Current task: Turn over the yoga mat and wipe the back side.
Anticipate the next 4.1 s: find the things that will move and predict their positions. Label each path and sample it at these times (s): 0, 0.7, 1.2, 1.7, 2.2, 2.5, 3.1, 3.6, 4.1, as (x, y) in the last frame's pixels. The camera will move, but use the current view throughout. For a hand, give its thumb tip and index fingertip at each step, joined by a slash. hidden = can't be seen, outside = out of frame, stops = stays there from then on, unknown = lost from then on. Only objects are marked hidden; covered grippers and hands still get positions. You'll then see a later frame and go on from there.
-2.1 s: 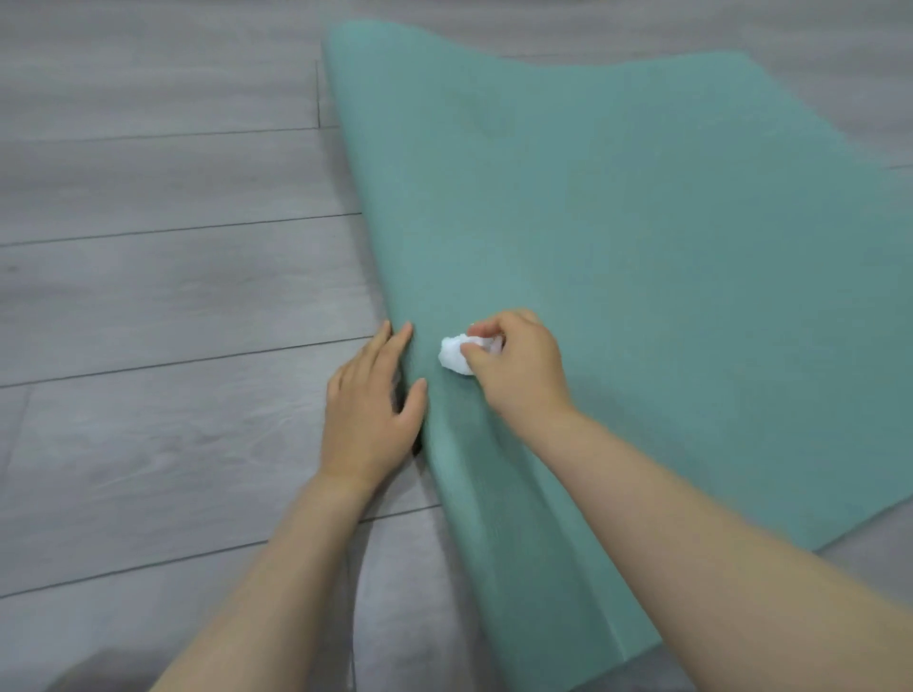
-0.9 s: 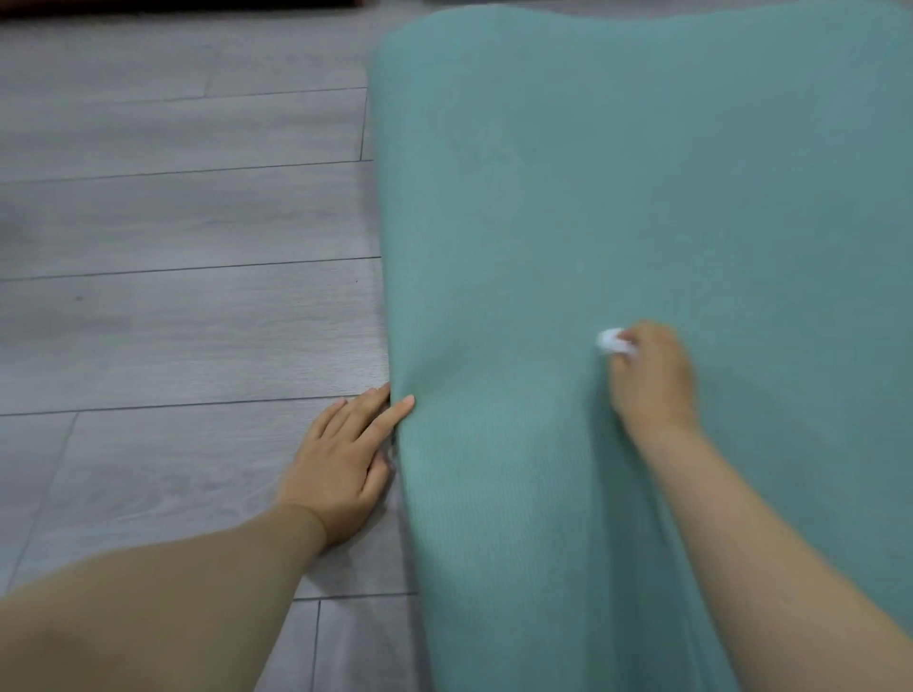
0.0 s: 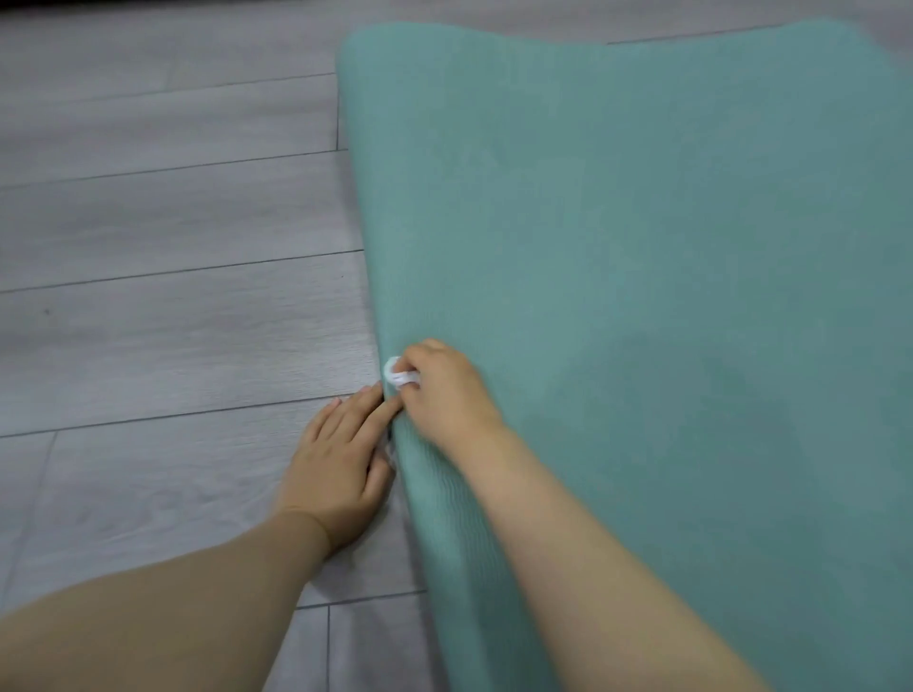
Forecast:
crumpled white wipe: (399, 372) (524, 376) (406, 429) (401, 487) (755, 368) (444, 487) (419, 528) (545, 461) (851, 437)
right hand: (410, 382)/(401, 379) (543, 380)/(542, 389) (422, 428)/(420, 429) (424, 480)/(417, 479) (766, 363)/(761, 383) (462, 499)/(456, 502) (438, 552)/(426, 547) (567, 471)/(563, 471) (861, 431)/(857, 461)

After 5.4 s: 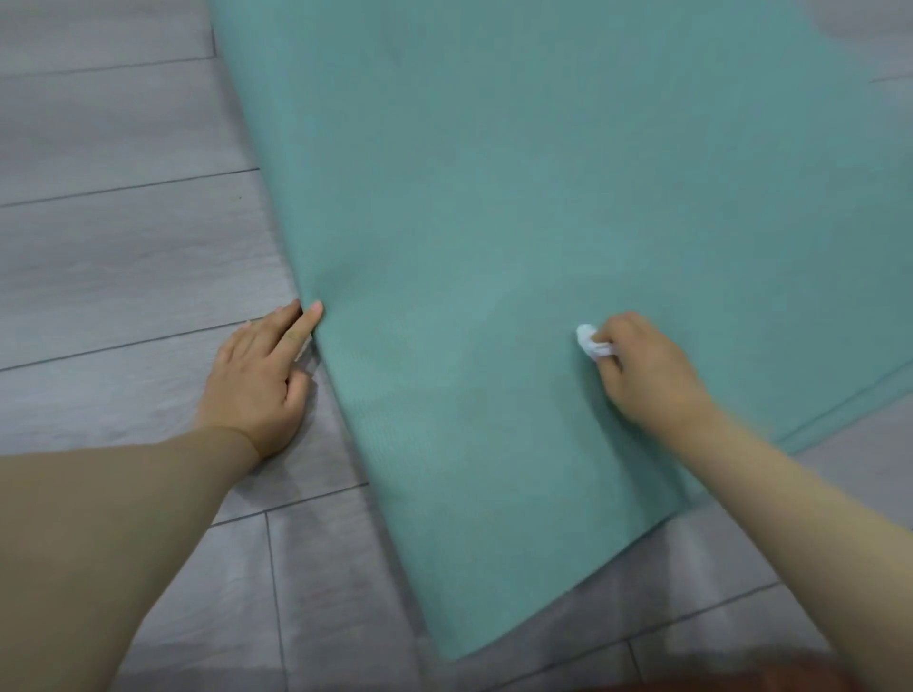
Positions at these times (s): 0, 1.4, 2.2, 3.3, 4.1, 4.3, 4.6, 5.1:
green yoga mat: (564, 200) (564, 200) (564, 200) (564, 200) (564, 200) (564, 200) (564, 200) (632, 219)
crumpled white wipe: (592, 342) (668, 345) (612, 404) (653, 412) (674, 435) (664, 444) (671, 434) (649, 460)
left hand: (297, 368)/(312, 308) (295, 366)/(309, 306) (297, 369)/(310, 305) (298, 367)/(312, 305) (297, 367)/(311, 305) (298, 372)/(311, 307) (312, 379)/(309, 329) (560, 555)/(562, 496)
right hand: (605, 350)/(605, 354) (673, 344)/(672, 350) (616, 407)/(613, 410) (658, 416)/(654, 419) (681, 441)/(679, 439) (682, 454)/(674, 445) (663, 480)/(649, 448) (666, 454)/(657, 446)

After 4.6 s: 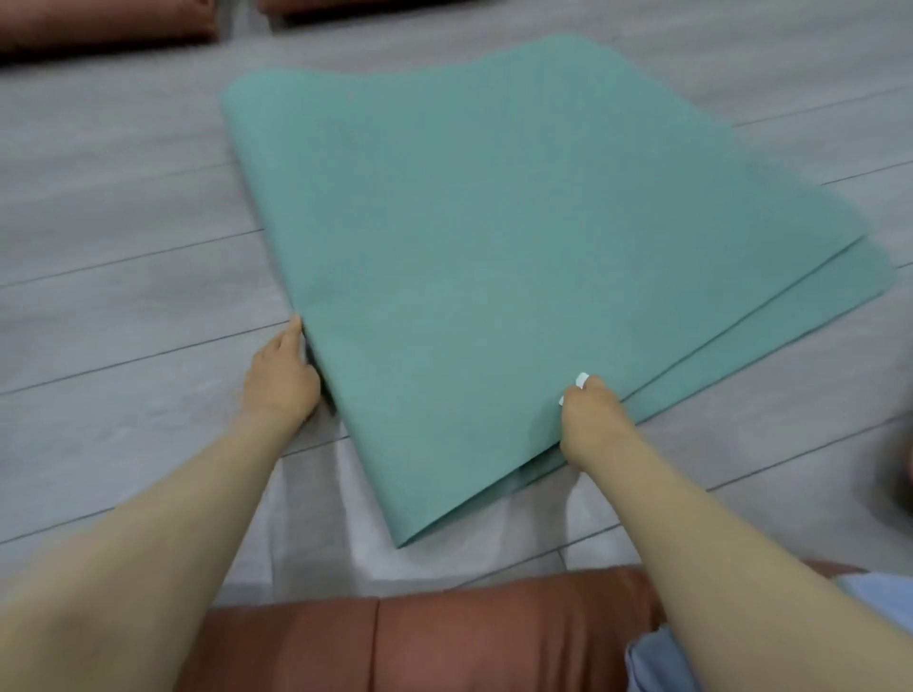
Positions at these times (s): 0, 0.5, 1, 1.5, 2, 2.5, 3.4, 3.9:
green yoga mat: (516, 228) (536, 235) (545, 253) (542, 261) (569, 260) (571, 229) (470, 204) (470, 204)
crumpled white wipe: (581, 382) (565, 405) (553, 442) (513, 476) (549, 446) (553, 189) (312, 439) (293, 294)
left hand: (301, 362)/(300, 329) (497, 483)/(501, 442) (415, 529)/(428, 533) (294, 475)/(289, 454) (370, 466)/(373, 475) (373, 304)/(367, 285) (340, 461)/(312, 386) (337, 461)/(304, 392)
right hand: (577, 418)/(569, 399) (575, 395)/(573, 395) (566, 429)/(559, 425) (525, 468)/(513, 471) (572, 456)/(551, 459) (565, 164)/(547, 181) (337, 444)/(313, 438) (314, 285)/(314, 291)

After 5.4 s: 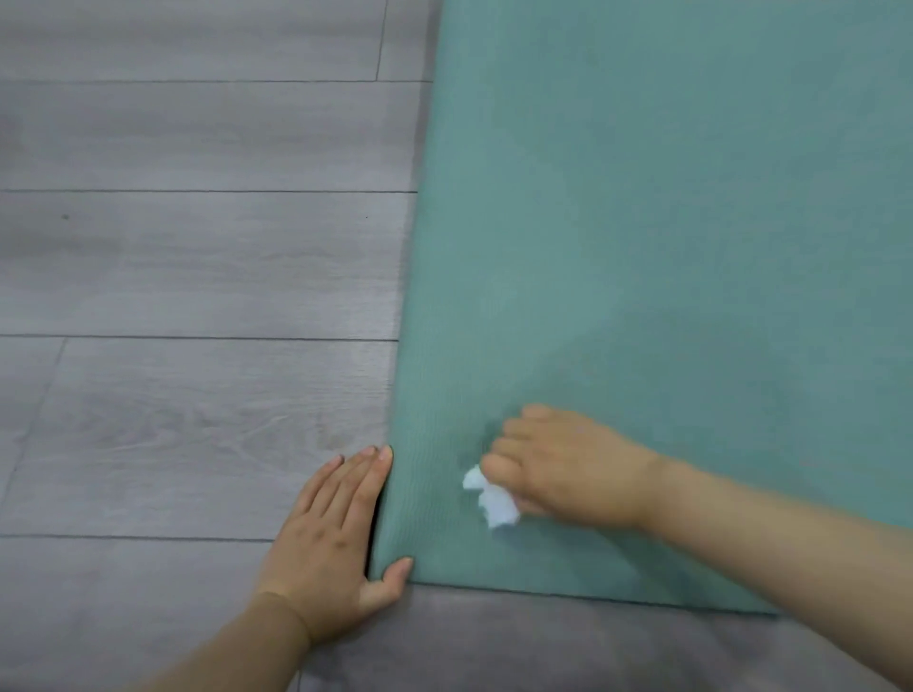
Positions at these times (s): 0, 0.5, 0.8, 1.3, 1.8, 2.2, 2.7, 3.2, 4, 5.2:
green yoga mat: (699, 257) (699, 257) (699, 257) (699, 257) (699, 257) (699, 257) (699, 257) (699, 257) (699, 257) (618, 290)
crumpled white wipe: (491, 498) (504, 602) (582, 218) (592, 240) (592, 324) (669, 668) (571, 429) (655, 233) (625, 535) (532, 592)
left hand: (404, 568)/(387, 455) (405, 565)/(386, 455) (404, 565)/(386, 455) (403, 563)/(383, 457) (402, 560)/(383, 456) (403, 560)/(385, 455) (402, 560)/(384, 455) (400, 558)/(380, 454) (399, 557)/(377, 458) (85, 464)/(71, 450)
right hand: (514, 491)/(517, 484) (524, 583)/(541, 581) (595, 212)/(611, 214) (598, 232)/(613, 224) (596, 315)/(596, 307) (618, 624)/(643, 625) (594, 428)/(607, 431) (678, 250)/(696, 251) (656, 583)/(670, 562) (586, 601)/(581, 612)

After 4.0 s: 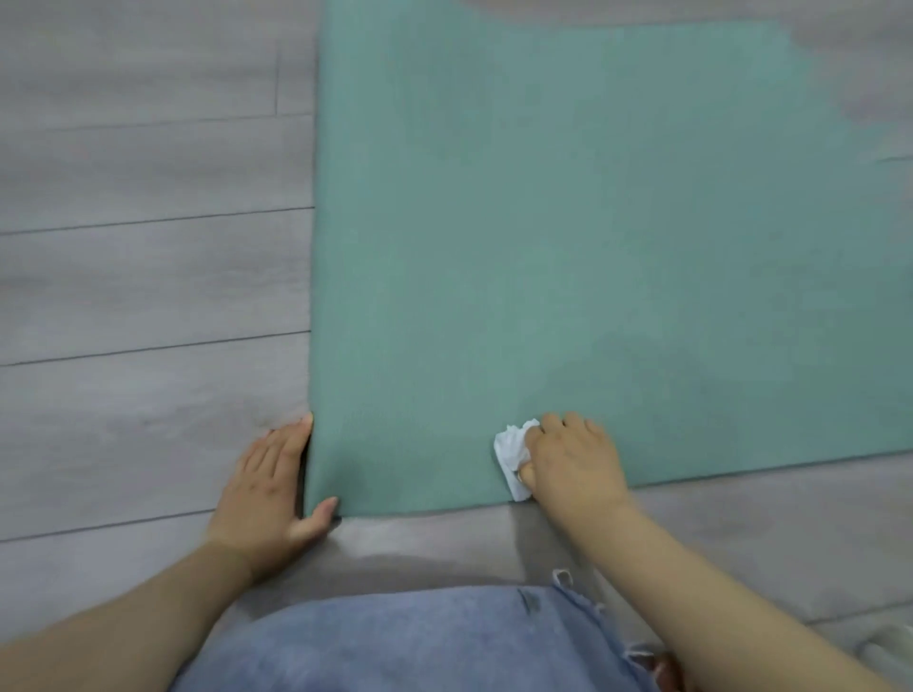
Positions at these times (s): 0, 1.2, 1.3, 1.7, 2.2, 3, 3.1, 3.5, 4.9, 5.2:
green yoga mat: (606, 235) (478, 259) (441, 278) (410, 279) (327, 283) stops
crumpled white wipe: (515, 457) (429, 497) (433, 487) (433, 493) (417, 438) (310, 292) (313, 298) (487, 287) (243, 422) (575, 329)
left hand: (330, 503)/(305, 429) (33, 450)/(18, 443) outside (138, 494)/(106, 435) (226, 467)/(224, 418) (219, 466)/(223, 414) stops
right hand: (543, 489)/(547, 469) (466, 491)/(470, 507) (460, 481)/(473, 488) (465, 485)/(470, 485) (425, 426)/(439, 439) (291, 315)/(285, 314) (304, 323)/(289, 323) (499, 308)/(474, 294) (241, 490)/(247, 417) (519, 348)/(575, 331)

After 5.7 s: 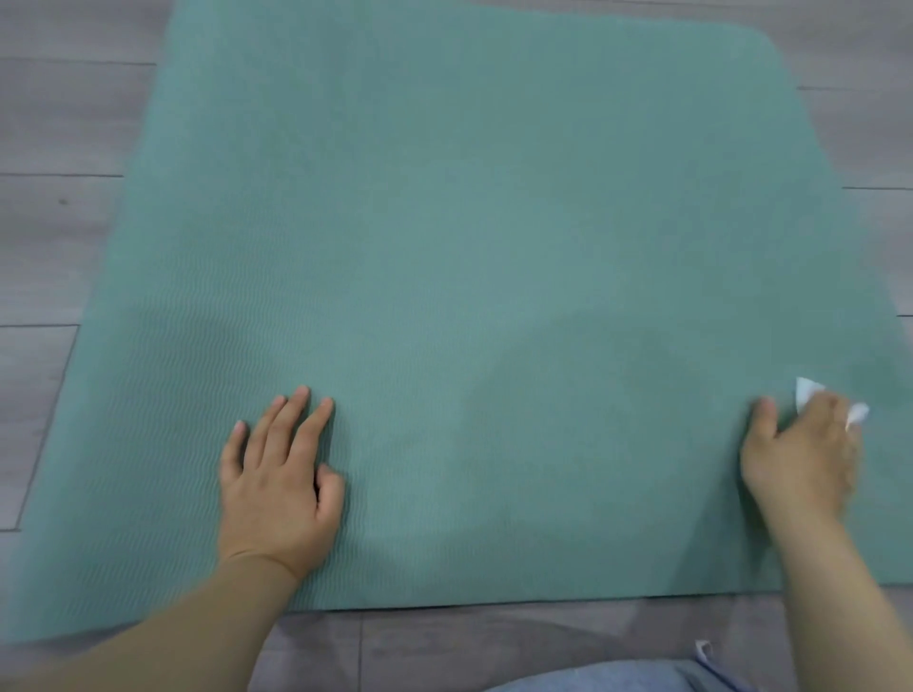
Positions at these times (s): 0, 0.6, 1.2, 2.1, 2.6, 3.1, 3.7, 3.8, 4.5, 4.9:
crumpled white wipe: (827, 401) (804, 455) (776, 506) (424, 559) (661, 555) (415, 489) (454, 542) (469, 329) (567, 243) (522, 288)
right hand: (761, 398)/(810, 400) (732, 468)/(784, 445) (752, 564)/(746, 499) (456, 624)/(407, 571) (678, 610)/(630, 547) (455, 522)/(403, 479) (498, 572)/(436, 537) (490, 383)/(461, 329) (538, 284)/(551, 241) (531, 351)/(509, 297)

